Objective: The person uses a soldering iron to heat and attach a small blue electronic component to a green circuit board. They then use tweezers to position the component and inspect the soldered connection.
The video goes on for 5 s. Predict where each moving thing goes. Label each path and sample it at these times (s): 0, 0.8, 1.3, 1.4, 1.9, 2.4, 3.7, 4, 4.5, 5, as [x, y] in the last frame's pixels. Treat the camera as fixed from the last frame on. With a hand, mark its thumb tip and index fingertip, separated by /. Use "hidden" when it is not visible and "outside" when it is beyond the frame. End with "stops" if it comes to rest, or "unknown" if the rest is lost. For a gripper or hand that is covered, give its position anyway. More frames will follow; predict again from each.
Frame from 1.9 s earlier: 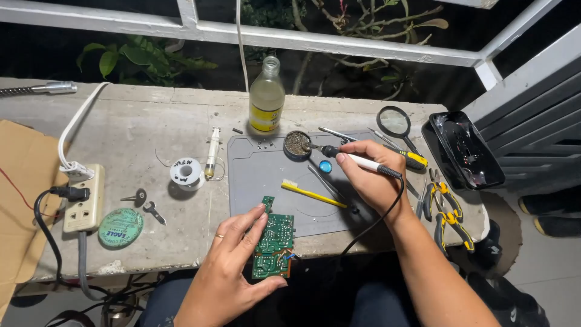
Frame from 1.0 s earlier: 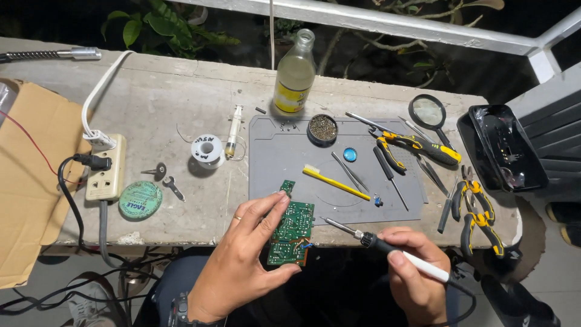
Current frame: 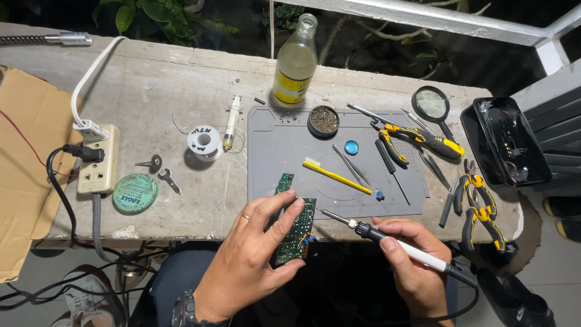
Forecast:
white and black soldering iron: [386, 240] [385, 234] [398, 244] [395, 245] [392, 247] [383, 255] [395, 254] [395, 255] [381, 258] [411, 258]
left hand: [300, 258]/[301, 201] [301, 260]/[302, 201] [300, 267]/[283, 192] [299, 267]/[282, 191] [301, 267]/[287, 197] stops
right hand: [385, 239]/[380, 229] [372, 238]/[370, 225] [385, 247]/[383, 235] [382, 247]/[381, 235] [378, 248]/[377, 236] [365, 259]/[366, 245] [380, 259]/[380, 244] [379, 260]/[379, 244] [359, 262]/[365, 248] [391, 264]/[395, 246]

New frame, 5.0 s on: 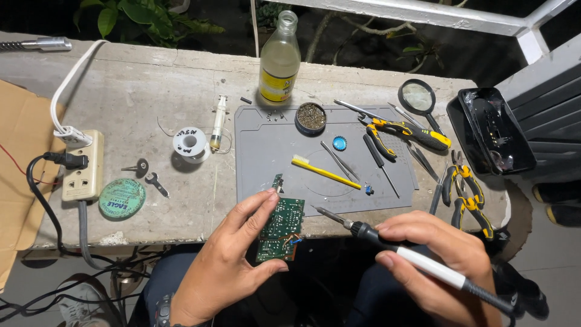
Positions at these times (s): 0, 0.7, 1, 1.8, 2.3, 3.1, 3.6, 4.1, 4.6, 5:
white and black soldering iron: [398, 249] [444, 223] [423, 211] [415, 204] [422, 243] [424, 251] [434, 263] [444, 271] [444, 265] [433, 261]
green circuit board: [281, 226] [277, 213] [284, 217] [290, 219] stops
small blue electronic component: [369, 189] [369, 189] [369, 189] [383, 202] [372, 239] [379, 262] [383, 273] [388, 282] [387, 284] [380, 272]
left hand: [289, 265]/[275, 197] [289, 253]/[264, 185] [292, 254]/[283, 189] [312, 257]/[288, 213] [370, 244]/[372, 233] [384, 270]/[383, 263] [386, 280]/[385, 271] [392, 285]/[386, 280] [388, 288]/[388, 279] [377, 276]/[377, 264]
right hand: [379, 256]/[382, 238] [449, 224]/[443, 211] [399, 214]/[404, 205] [386, 207]/[398, 197] [381, 247]/[402, 241] [385, 269]/[404, 252] [390, 286]/[418, 269] [399, 291]/[427, 279] [407, 287]/[426, 275] [397, 278]/[412, 263]

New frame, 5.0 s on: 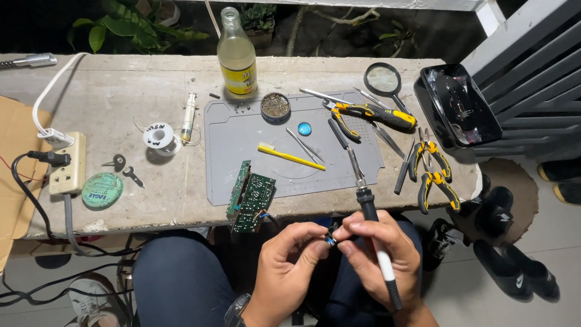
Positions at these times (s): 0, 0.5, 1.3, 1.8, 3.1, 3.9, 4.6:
white and black soldering iron: [373, 225] [390, 216] [383, 230] [380, 230] [378, 222] stops
small blue electronic component: [330, 241] [328, 207] [324, 186] [321, 188] [320, 180] stops
left hand: [324, 243]/[325, 233] [326, 211]/[327, 206] [322, 192]/[322, 184] [316, 191]/[319, 183] [316, 185]/[315, 181] [319, 183]/[318, 182] [315, 181]/[316, 176]
right hand: [343, 244]/[352, 228] [386, 221]/[387, 204] [376, 234]/[378, 221] [373, 233]/[375, 220] [369, 222]/[371, 211] [369, 223]/[373, 211] [371, 227]/[375, 215]

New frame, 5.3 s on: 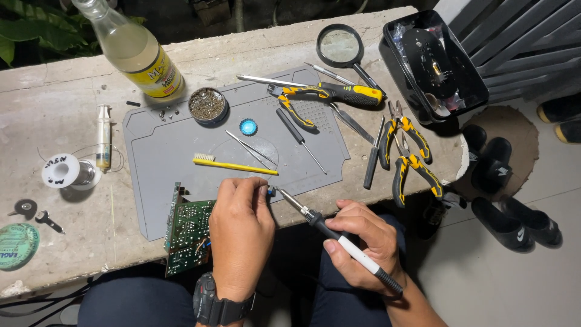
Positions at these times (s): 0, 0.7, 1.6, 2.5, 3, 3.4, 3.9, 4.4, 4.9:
white and black soldering iron: [338, 237] [359, 228] [354, 231] [335, 243] [335, 242] [335, 241] [335, 241] [330, 244] [347, 243]
left hand: [262, 190]/[266, 185] [262, 197]/[265, 194] [268, 204]/[270, 195] [265, 199]/[267, 192] [266, 199]/[267, 193] [266, 196]/[265, 180] stops
right hand: [327, 240]/[329, 226] [348, 228]/[352, 211] [343, 233]/[344, 213] [323, 245]/[325, 228] [324, 244]/[326, 228] [324, 243]/[326, 227] [324, 244]/[326, 228] [319, 245]/[321, 230] [335, 242]/[340, 227]

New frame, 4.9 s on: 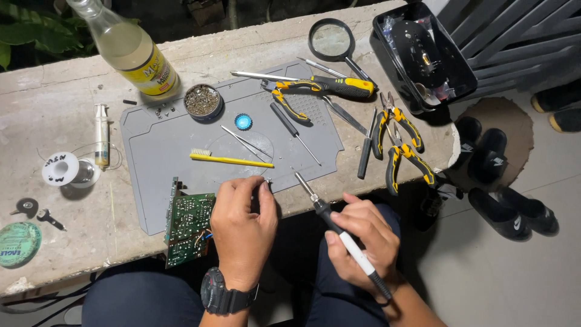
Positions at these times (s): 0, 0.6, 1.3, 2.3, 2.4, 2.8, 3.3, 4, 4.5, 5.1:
white and black soldering iron: [340, 232] [357, 201] [336, 220] [239, 107] [234, 107] [351, 145] [339, 213] [335, 217] [342, 215] [334, 162]
right hand: [329, 232]/[333, 216] [348, 196]/[349, 184] [326, 221]/[325, 209] [227, 111]/[226, 106] [219, 110]/[221, 104] [347, 145]/[349, 123] [331, 214]/[329, 199] [329, 218]/[325, 205] [336, 215]/[333, 203] [325, 161]/[323, 147]

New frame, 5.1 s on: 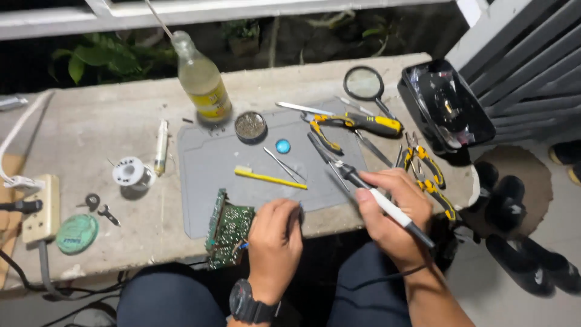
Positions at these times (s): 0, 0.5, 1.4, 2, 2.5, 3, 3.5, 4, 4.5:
white and black soldering iron: [370, 190] [286, 134] [380, 221] [379, 248] [377, 247] [377, 247] [378, 247] [386, 244] [423, 229]
right hand: [363, 189]/[362, 176] [279, 139]/[278, 128] [376, 225]/[371, 205] [377, 251]/[369, 234] [376, 252]/[368, 235] [376, 251]/[367, 234] [375, 250]/[366, 234] [384, 246]/[379, 230] [414, 230]/[421, 206]

